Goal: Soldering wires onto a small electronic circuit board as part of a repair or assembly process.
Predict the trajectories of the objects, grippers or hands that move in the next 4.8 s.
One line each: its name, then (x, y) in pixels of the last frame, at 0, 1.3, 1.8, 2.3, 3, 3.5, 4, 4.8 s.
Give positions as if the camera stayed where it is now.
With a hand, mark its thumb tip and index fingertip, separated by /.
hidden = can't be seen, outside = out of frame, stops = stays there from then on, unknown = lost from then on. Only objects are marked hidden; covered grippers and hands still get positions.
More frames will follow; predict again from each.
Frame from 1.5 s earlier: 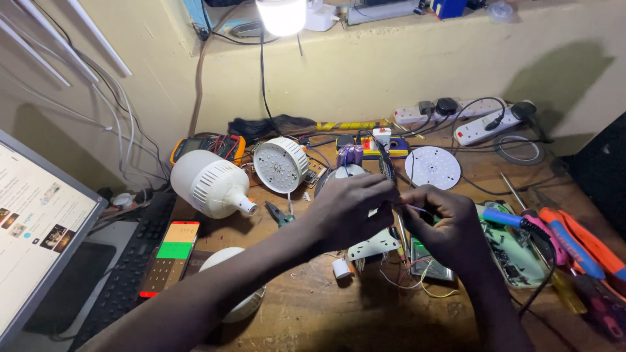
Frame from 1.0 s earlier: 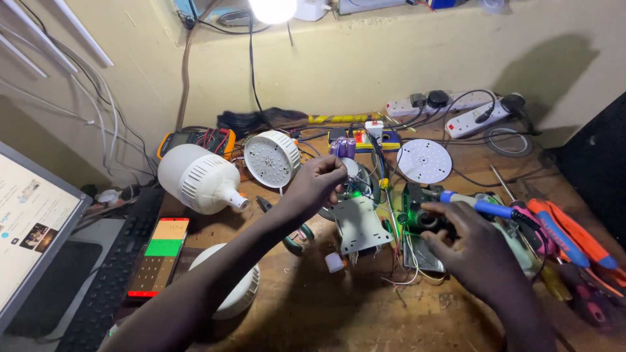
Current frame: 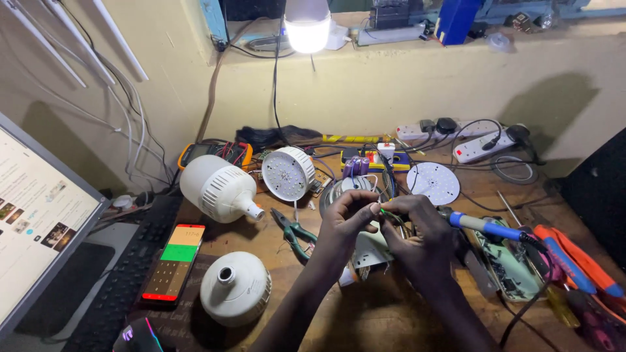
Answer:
small circuit board with green LED and wires: (382, 211) (360, 210) (354, 207) (341, 200) (370, 208) (376, 216) (364, 210) (361, 212)
left hand: (377, 205)/(376, 196) (349, 204)/(356, 201) (347, 205)/(348, 197) (336, 198)/(335, 193) (366, 218)/(357, 200) (372, 216)/(369, 208) (369, 212)/(371, 199) (368, 221)/(360, 206)
right hand: (374, 214)/(380, 206) (371, 231)/(379, 209) (375, 228)/(381, 205) (386, 225)/(377, 211) (362, 235)/(374, 228) (380, 221)/(376, 219) (378, 226)/(376, 213) (370, 234)/(373, 221)

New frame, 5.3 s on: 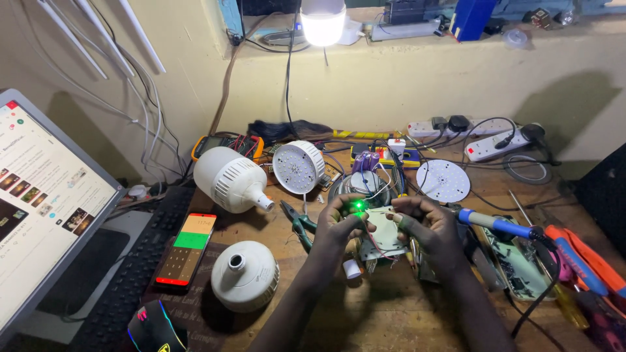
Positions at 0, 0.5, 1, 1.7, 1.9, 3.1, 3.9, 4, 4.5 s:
small circuit board with green LED and wires: (359, 207) (368, 206) (358, 200) (374, 213) (376, 215) (373, 215) (369, 229) (378, 231) (399, 236)
left hand: (365, 214)/(364, 196) (370, 214)/(370, 207) (358, 207)/(358, 199) (375, 215)/(378, 208) (376, 217)/(379, 211) (378, 219)/(377, 211) (382, 226)/(381, 222) (390, 231)/(386, 225) (378, 185)/(376, 175)
right hand: (394, 217)/(393, 203) (409, 209)/(406, 197) (413, 207)/(409, 199) (382, 218)/(378, 220) (382, 218)/(378, 220) (385, 220)/(382, 224) (396, 196)/(398, 186) (381, 185)/(383, 180) (398, 187)/(391, 178)

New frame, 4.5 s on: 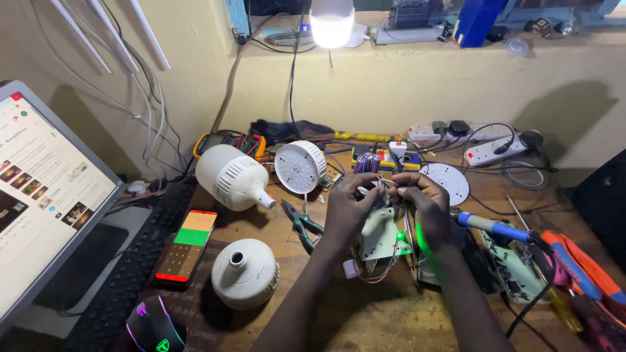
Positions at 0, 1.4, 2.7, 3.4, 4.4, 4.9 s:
small circuit board with green LED and wires: (400, 238) (406, 258) hidden (350, 198) (348, 194) (355, 199)
left hand: (380, 187)/(379, 177) (384, 190)/(370, 168) (382, 225)/(381, 213) (340, 197)/(346, 194) (339, 193)/(347, 202) (348, 200)/(354, 207)
right hand: (401, 189)/(394, 180) (397, 191)/(392, 197) (420, 177)/(409, 164) (364, 209)/(363, 187) (360, 204)/(357, 203) (367, 199)/(362, 197)

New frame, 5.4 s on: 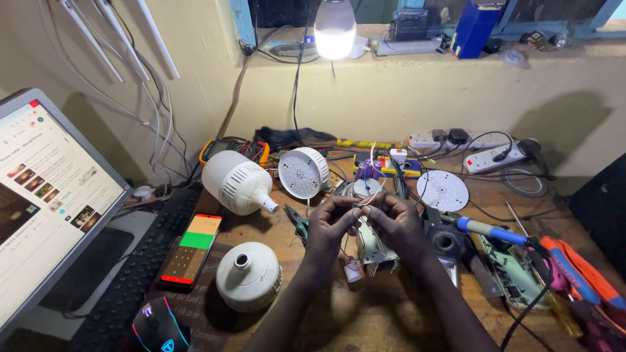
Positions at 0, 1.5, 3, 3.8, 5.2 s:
small circuit board with green LED and wires: (358, 209) hidden (307, 223) stops
blue soldering iron: (491, 231) (491, 231) (493, 226) (431, 190) (415, 185)
left hand: (360, 210)/(359, 201) (327, 209)/(332, 201) (367, 174)/(364, 163) (365, 172)/(361, 165) (362, 167)/(359, 167)
right hand: (365, 206)/(362, 205) (391, 191)/(391, 184) (476, 227)/(486, 213) (413, 184)/(419, 176) (401, 185)/(403, 175)

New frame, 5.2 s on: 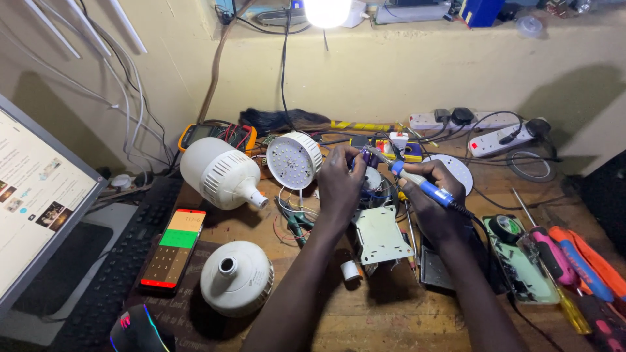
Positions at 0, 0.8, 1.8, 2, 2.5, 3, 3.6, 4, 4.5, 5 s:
blue soldering iron: (423, 184) (423, 184) (465, 176) (466, 177) (423, 184) (419, 185) (428, 184) (425, 185) (431, 181) (434, 180)
left hand: (359, 158)/(356, 157) (361, 157)/(358, 157) (358, 155)/(355, 153) (357, 153)/(353, 149) (358, 153)/(356, 152) (357, 152)/(354, 150) (356, 147)/(355, 147) stops
right hand: (405, 179)/(407, 168) (405, 178)/(409, 166) (443, 166)/(449, 154) (443, 169)/(448, 158) (404, 180)/(408, 168) (402, 179)/(407, 166) (406, 180)/(411, 169) (405, 180)/(409, 169) (410, 171)/(412, 166) (415, 168)/(416, 165)

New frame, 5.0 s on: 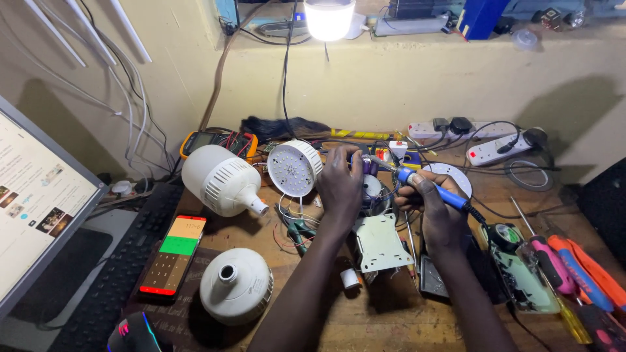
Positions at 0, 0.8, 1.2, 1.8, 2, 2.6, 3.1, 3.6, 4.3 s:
blue soldering iron: (433, 189) (429, 188) (456, 187) (495, 180) (483, 181) (472, 182) (456, 182) (454, 180) (422, 173)
purple battery pack: (369, 165) (369, 165) (369, 165) (369, 165) (369, 165) (370, 163) (370, 161) (382, 145) (381, 182)
left hand: (358, 153)/(355, 152) (358, 153)/(355, 151) (352, 155)/(348, 152) (346, 168)/(350, 143) (364, 184)/(370, 159) (371, 169)/(375, 159) (378, 180)/(381, 165) (385, 160)/(393, 142) (388, 209)/(390, 151)
right hand: (415, 177)/(416, 174) (409, 176)/(412, 171) (442, 172)/(447, 164) (485, 166)/(494, 158) (471, 168)/(480, 159) (461, 169)/(468, 159) (441, 170)/(449, 160) (441, 166)/(445, 156) (392, 182)/(419, 156)

